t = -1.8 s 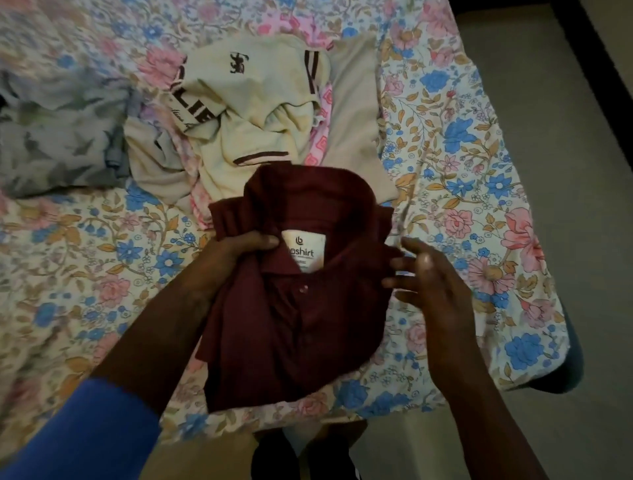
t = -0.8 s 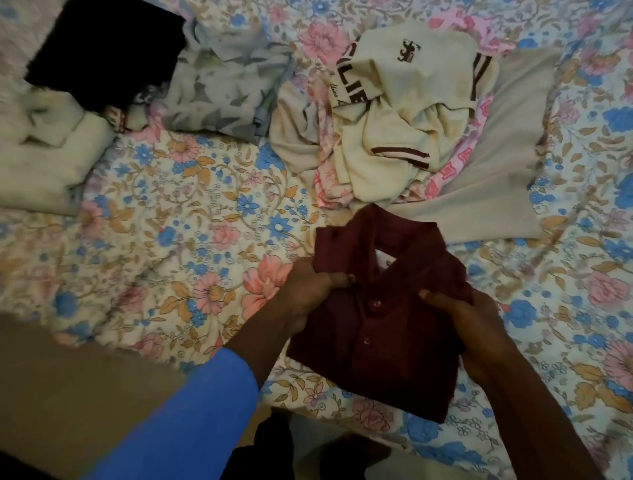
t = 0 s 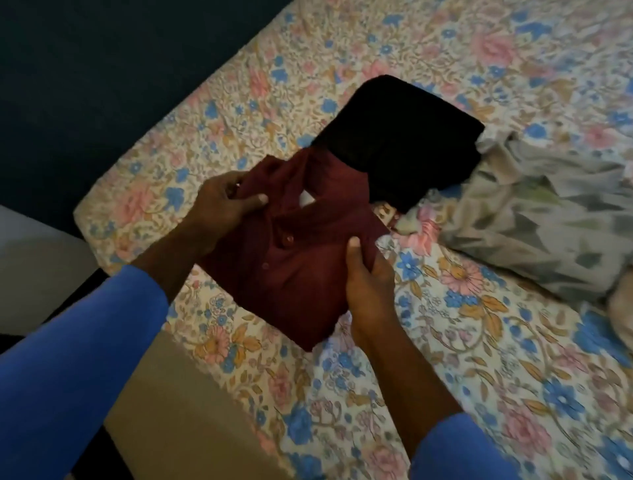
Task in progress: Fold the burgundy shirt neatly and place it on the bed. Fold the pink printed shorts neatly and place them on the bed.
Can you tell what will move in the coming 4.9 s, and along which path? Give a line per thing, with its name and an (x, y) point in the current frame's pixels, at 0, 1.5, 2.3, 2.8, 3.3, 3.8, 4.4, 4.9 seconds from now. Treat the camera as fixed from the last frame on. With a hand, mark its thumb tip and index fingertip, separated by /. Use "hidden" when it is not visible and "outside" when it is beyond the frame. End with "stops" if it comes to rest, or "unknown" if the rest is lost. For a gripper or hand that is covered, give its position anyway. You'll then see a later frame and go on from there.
burgundy collared shirt: (295, 247) (275, 218) stops
left hand: (266, 202)/(262, 187) outside unknown
right hand: (351, 237)/(346, 233) outside unknown

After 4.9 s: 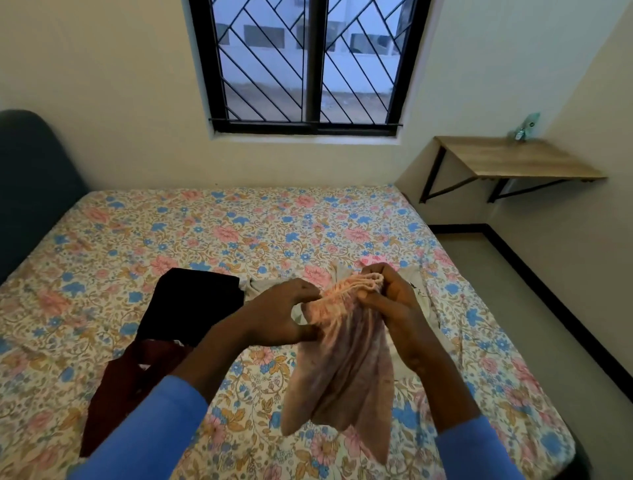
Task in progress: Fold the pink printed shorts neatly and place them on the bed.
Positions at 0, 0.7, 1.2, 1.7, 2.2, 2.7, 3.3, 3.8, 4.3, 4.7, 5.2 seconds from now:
pale pink floral shorts: (341, 361) (358, 409) outside outside outside outside outside (311, 437) (316, 420) (317, 420) (308, 430)
left hand: (324, 329)/(323, 303) (362, 354)/(359, 351) outside outside outside outside outside (281, 380)/(287, 365) (293, 364)/(289, 360) (284, 370)/(273, 360) (272, 404)/(262, 410)
right hand: (359, 295)/(361, 288) (428, 348)/(437, 317) (474, 413)/(475, 434) (545, 415)/(519, 423) (546, 378)/(522, 389) (531, 383)/(513, 399) (535, 474)/(518, 477) (390, 383)/(394, 391) (380, 376)/(390, 382) (354, 391)/(363, 378) (291, 381)/(286, 359)

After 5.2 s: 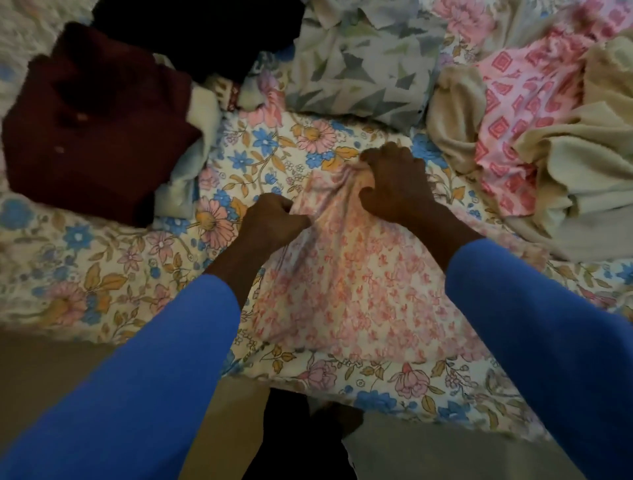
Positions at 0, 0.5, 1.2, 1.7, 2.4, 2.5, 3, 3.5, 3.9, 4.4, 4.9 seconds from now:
pale pink floral shorts: (366, 277) (369, 283) (462, 282) (471, 289) (339, 219) (293, 184) (221, 1) outside stops
pink diamond-print shorts: (524, 114) (524, 114) (524, 114) (524, 114) (524, 114) (524, 114) (524, 114) (524, 114) (524, 114) (531, 72) hidden
left hand: (313, 218)/(295, 222) (326, 252)/(316, 244) (577, 375)/(584, 346) (469, 263)/(443, 260) (278, 195)/(277, 156) (228, 170)/(231, 128) outside (132, 2)/outside (334, 145)/(333, 110) (363, 169)/(355, 134) unknown
right hand: (356, 192)/(356, 153) (339, 178)/(328, 168) (530, 251)/(558, 227) (623, 250)/(549, 277) (388, 184)/(378, 168) (337, 150)/(325, 140) outside (215, 47)/(249, 25) (429, 140)/(443, 124) (533, 110)/(520, 119) unknown

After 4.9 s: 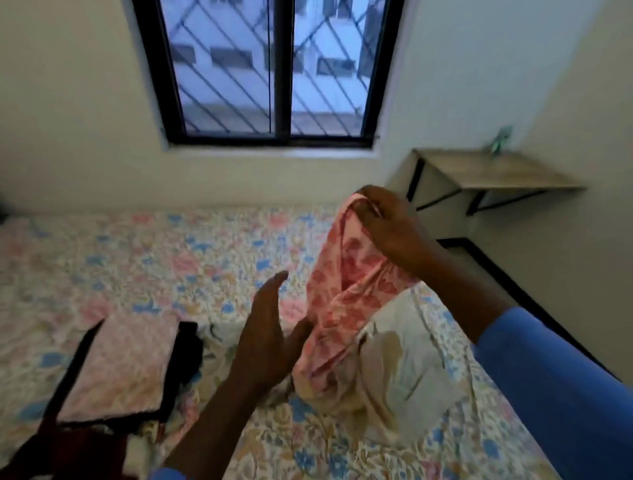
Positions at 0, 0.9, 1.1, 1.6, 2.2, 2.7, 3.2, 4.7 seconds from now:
pink diamond-print shorts: (346, 287) (140, 435) (145, 399) (238, 319) (200, 464) outside outside hidden
left hand: (317, 315)/(287, 272) (237, 243)/(275, 121) (173, 58)/(174, 105) (2, 6)/(23, 47) (203, 293)/(211, 310) (190, 388)/(212, 377) (176, 365)/(179, 320) outside
right hand: (356, 202)/(355, 214) (113, 146)/(204, 150) (100, 270)/(209, 155) (400, 204)/(369, 271) (217, 304)/(190, 298) (244, 367)/(229, 355) (344, 337)/(315, 338) unknown

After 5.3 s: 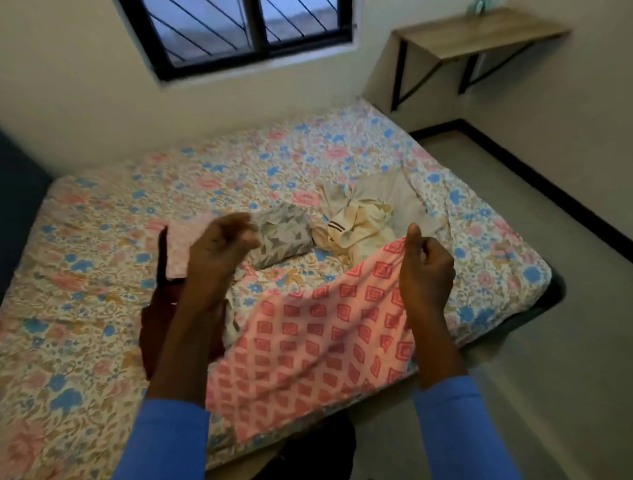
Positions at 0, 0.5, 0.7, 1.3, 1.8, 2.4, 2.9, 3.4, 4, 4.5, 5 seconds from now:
pink diamond-print shorts: (316, 346) (416, 249) (432, 240) (409, 267) (330, 274) (369, 308) (354, 302) (352, 304) (345, 314) (345, 314) (333, 312)
left hand: (276, 254)/(271, 234) (358, 293)/(366, 281) (372, 269)/(380, 251) (328, 242)/(332, 237) (232, 238)/(237, 234) (348, 267)/(347, 270) (330, 296)/(321, 288) (303, 344)/(300, 346) (268, 350)/(266, 351) (268, 344)/(261, 349) (252, 309)/(240, 312)
right hand: (413, 225)/(406, 257) (416, 194)/(431, 219) (434, 172)/(450, 196) (487, 91)/(485, 141) (452, 196)/(447, 243) (432, 261)/(431, 273) (361, 278)/(359, 275) (321, 296)/(320, 296) (321, 309)/(321, 289) (318, 314)/(318, 293) (317, 307)/(320, 289)

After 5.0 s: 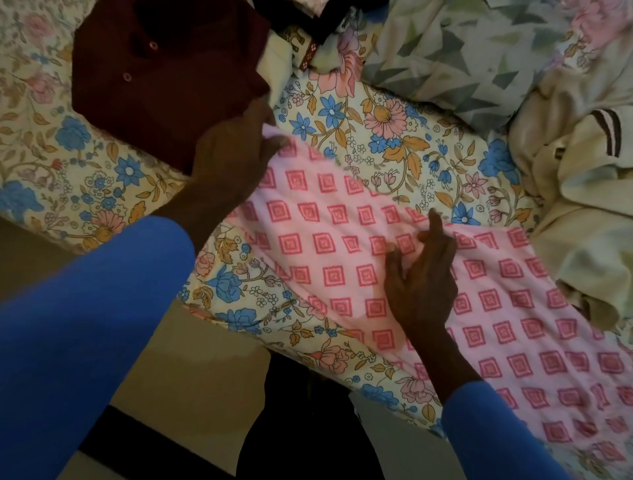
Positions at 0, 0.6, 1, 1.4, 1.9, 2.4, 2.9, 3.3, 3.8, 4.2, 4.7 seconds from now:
pink diamond-print shorts: (415, 287) (375, 266) (343, 267) (458, 300) (488, 322) (543, 350) (593, 368) (594, 376) (443, 76) outside outside
left hand: (285, 138)/(265, 125) (249, 201)/(248, 199) (248, 210)/(249, 199) (417, 311)/(423, 265) (395, 267)/(367, 236) (558, 329)/(547, 283) outside (541, 341)/(516, 304) (344, 12)/(358, 17) outside outside
right hand: (395, 242)/(431, 216) (315, 164)/(312, 159) (269, 146)/(280, 143) (470, 220)/(464, 215) (515, 289)/(543, 268) (590, 397)/(628, 421) outside/(607, 417) (622, 405)/(622, 383) (467, 113)/(459, 91) outside (385, 11)/outside

